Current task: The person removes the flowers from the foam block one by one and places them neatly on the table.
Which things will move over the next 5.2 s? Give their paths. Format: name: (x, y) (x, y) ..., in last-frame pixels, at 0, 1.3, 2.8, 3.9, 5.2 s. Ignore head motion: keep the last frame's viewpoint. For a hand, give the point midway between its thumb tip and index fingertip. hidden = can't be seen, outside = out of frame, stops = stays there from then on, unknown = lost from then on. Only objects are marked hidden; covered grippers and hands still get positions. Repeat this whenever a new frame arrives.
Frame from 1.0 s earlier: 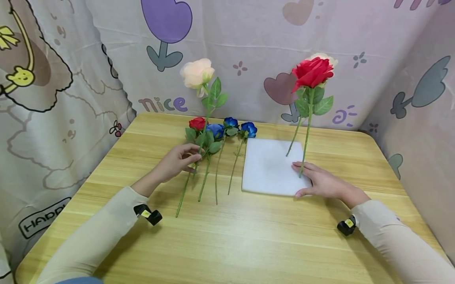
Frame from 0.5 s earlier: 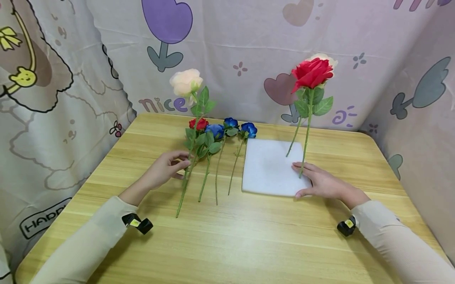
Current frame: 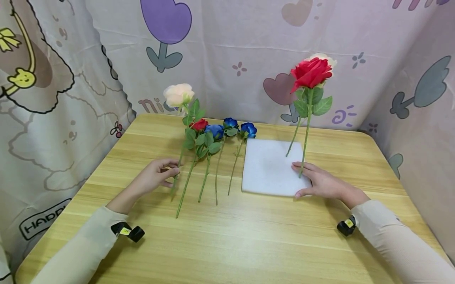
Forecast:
pale peach rose: (187, 130) (181, 151) (182, 158) stops
left hand: (175, 167) (165, 182) (164, 183) (169, 174) (216, 173)

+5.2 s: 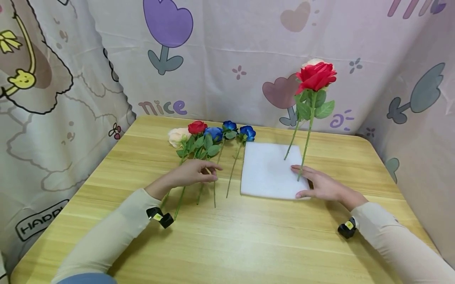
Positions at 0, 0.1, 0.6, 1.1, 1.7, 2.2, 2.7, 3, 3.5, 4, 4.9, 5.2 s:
left hand: (215, 175) (219, 175) (242, 170) (263, 169) (283, 164) (289, 163) (295, 162) (300, 164) (302, 166) stops

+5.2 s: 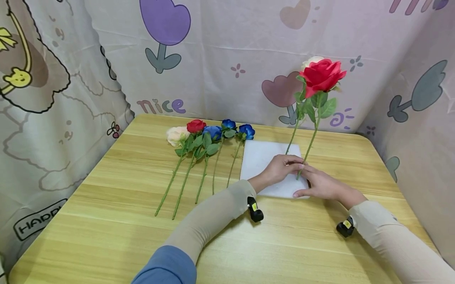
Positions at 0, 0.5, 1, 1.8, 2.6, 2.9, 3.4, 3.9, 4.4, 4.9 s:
large red rose: (317, 118) (315, 117) (311, 106) (290, 102) (266, 107) (253, 109) (226, 106) (211, 109) (200, 119) (182, 128)
left hand: (303, 166) (302, 165) (303, 155) (283, 148) (255, 152) (243, 154) (220, 150) (203, 151) (188, 157) (168, 160)

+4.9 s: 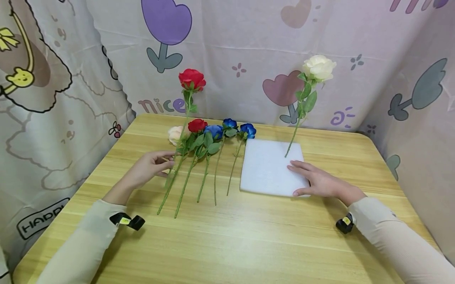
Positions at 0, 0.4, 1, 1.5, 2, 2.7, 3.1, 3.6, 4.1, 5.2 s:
large red rose: (184, 127) (171, 135) (158, 143) (156, 149) (147, 156) (159, 162) (161, 163) (162, 163) (165, 160) (165, 160)
left hand: (170, 159) (156, 162) (142, 166) (137, 173) (129, 178) (140, 181) (143, 182) (143, 182) (147, 174) (194, 159)

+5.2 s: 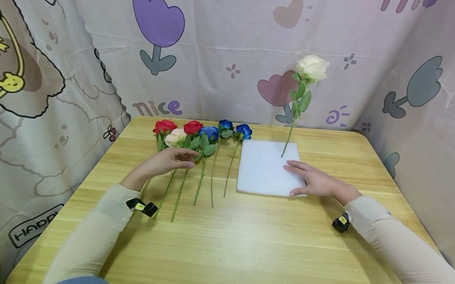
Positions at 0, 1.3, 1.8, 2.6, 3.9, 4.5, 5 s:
left hand: (190, 161) (236, 148) (251, 144) (267, 141) (284, 142) stops

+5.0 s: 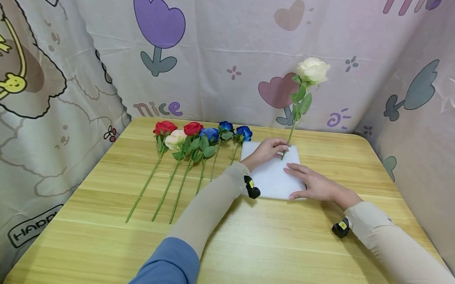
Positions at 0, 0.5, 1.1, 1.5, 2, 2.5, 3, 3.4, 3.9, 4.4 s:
cream white rose: (296, 112) (296, 111) (296, 110) (295, 109) (292, 99) (285, 98) (276, 98) (269, 100) (257, 102) (247, 107)
left hand: (286, 147) (286, 146) (286, 145) (287, 144) (286, 137) (279, 138) (269, 137) (261, 138) (249, 139) (235, 142)

